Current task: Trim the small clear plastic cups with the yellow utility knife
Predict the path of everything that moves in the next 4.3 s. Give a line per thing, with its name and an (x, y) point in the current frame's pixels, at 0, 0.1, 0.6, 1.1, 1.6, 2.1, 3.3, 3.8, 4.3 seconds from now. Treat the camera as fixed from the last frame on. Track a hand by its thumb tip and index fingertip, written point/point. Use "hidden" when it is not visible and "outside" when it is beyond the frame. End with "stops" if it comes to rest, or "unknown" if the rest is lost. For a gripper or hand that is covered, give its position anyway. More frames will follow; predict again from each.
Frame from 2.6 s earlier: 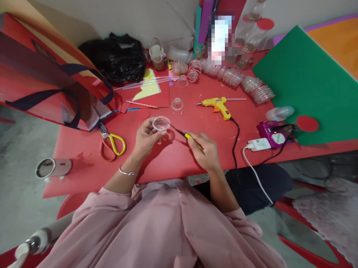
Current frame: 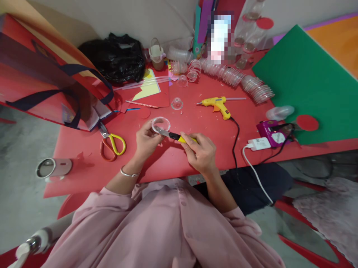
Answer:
yellow and black utility knife: (180, 138) (180, 138) (194, 128) (182, 137) (184, 136) (184, 136) (182, 137) (182, 138) (186, 134)
right hand: (184, 144)/(180, 134) (184, 143)/(180, 133) (196, 136)/(194, 126) (186, 143)/(182, 133) (189, 140)/(187, 130) (188, 142)/(184, 131) (185, 143)/(182, 133) (185, 143)/(182, 133) (192, 139)/(190, 129)

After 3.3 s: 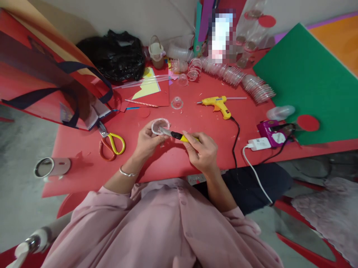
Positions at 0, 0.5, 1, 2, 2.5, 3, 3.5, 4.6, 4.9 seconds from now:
yellow and black utility knife: (182, 137) (182, 138) (186, 134) (185, 137) (199, 128) (183, 137) stops
right hand: (185, 143)/(182, 132) (185, 143)/(183, 133) (192, 139)/(190, 129) (188, 142)/(185, 133) (202, 135)/(201, 124) (187, 143)/(184, 133) (189, 141)/(186, 131) (190, 142)/(188, 131) (187, 143)/(185, 133)

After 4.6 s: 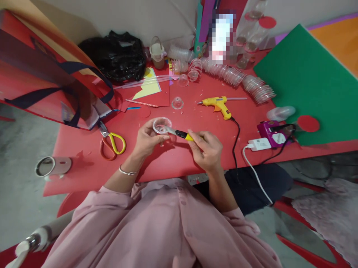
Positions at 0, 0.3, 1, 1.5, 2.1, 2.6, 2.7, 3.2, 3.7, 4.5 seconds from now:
small clear plastic cup: (162, 126) (164, 126) (163, 126) (164, 127) (161, 129) (166, 126) (165, 126) (165, 126) (163, 127) (172, 135)
yellow and black utility knife: (187, 136) (185, 136) (188, 136) (183, 136) (192, 130) (185, 136) (185, 136) (186, 136) (198, 131) (191, 135)
left hand: (171, 137)/(165, 121) (171, 138)/(165, 120) (169, 135)/(165, 120) (169, 135)/(167, 123) (166, 135)/(166, 123) (169, 134)/(168, 122) (169, 134)/(168, 122) (169, 134)/(167, 121) (166, 135)/(165, 122) (173, 140)/(174, 129)
right hand: (191, 141)/(188, 131) (188, 143)/(186, 133) (192, 142)/(189, 131) (186, 143)/(184, 131) (195, 137)/(194, 126) (188, 143)/(185, 132) (188, 143)/(186, 132) (190, 143)/(188, 131) (199, 136)/(196, 127) (198, 135)/(190, 137)

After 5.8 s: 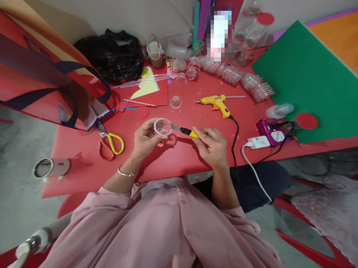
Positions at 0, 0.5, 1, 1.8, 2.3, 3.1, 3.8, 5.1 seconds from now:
yellow and black utility knife: (191, 133) (188, 133) (183, 136) (187, 135) (194, 130) (183, 136) stops
right hand: (194, 139)/(191, 129) (194, 137)/(191, 127) (186, 142)/(184, 130) (190, 140)/(187, 129) (197, 136)/(195, 125) (187, 141)/(184, 131) stops

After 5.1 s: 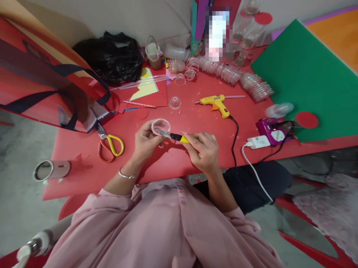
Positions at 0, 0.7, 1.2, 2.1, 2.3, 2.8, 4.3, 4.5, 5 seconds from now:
small clear plastic cup: (161, 127) (159, 127) (161, 127) (157, 125) (154, 124) (149, 126) (156, 135) (157, 138) (154, 140)
yellow and black utility knife: (181, 138) (199, 127) (182, 137) (196, 130) (198, 126) (194, 140) (187, 137) (182, 139) (174, 140)
left hand: (167, 136)/(162, 123) (167, 136)/(162, 123) (167, 136)/(163, 123) (153, 119)/(164, 125) (151, 119)/(158, 123) (143, 123)/(157, 125) (153, 128)/(161, 126) (158, 125)/(159, 131) (162, 129)/(159, 134)
right hand: (185, 143)/(183, 134) (202, 133)/(201, 123) (186, 142)/(183, 132) (201, 133)/(197, 127) (200, 130)/(198, 124) (194, 135)/(190, 131) (188, 137)/(186, 130) (183, 139)/(181, 132) (175, 142)/(174, 136)

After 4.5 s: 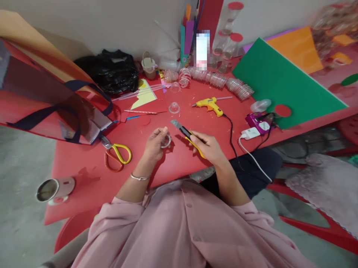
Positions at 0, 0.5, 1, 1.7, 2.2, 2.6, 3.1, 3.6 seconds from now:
small clear plastic cup: (166, 140) (165, 142) (163, 139) (166, 145) (120, 134) (120, 134) (130, 134) (132, 135)
yellow and black utility knife: (189, 138) (182, 140) (198, 132) (172, 136) (115, 123) (114, 122) (127, 123) (129, 124)
left hand: (167, 127)/(167, 133) (171, 130)/(168, 136) (168, 129)/(166, 127) (174, 135)/(174, 136) (103, 120)/(114, 124) (101, 120)/(112, 126) (117, 120)/(124, 121) (120, 120)/(126, 122)
right hand: (191, 137)/(187, 132) (185, 141)/(181, 137) (198, 133)/(195, 126) (176, 142)/(172, 130) (152, 176)/(146, 161) (134, 156)/(131, 143) (178, 131)/(182, 118) (167, 135)/(169, 122)

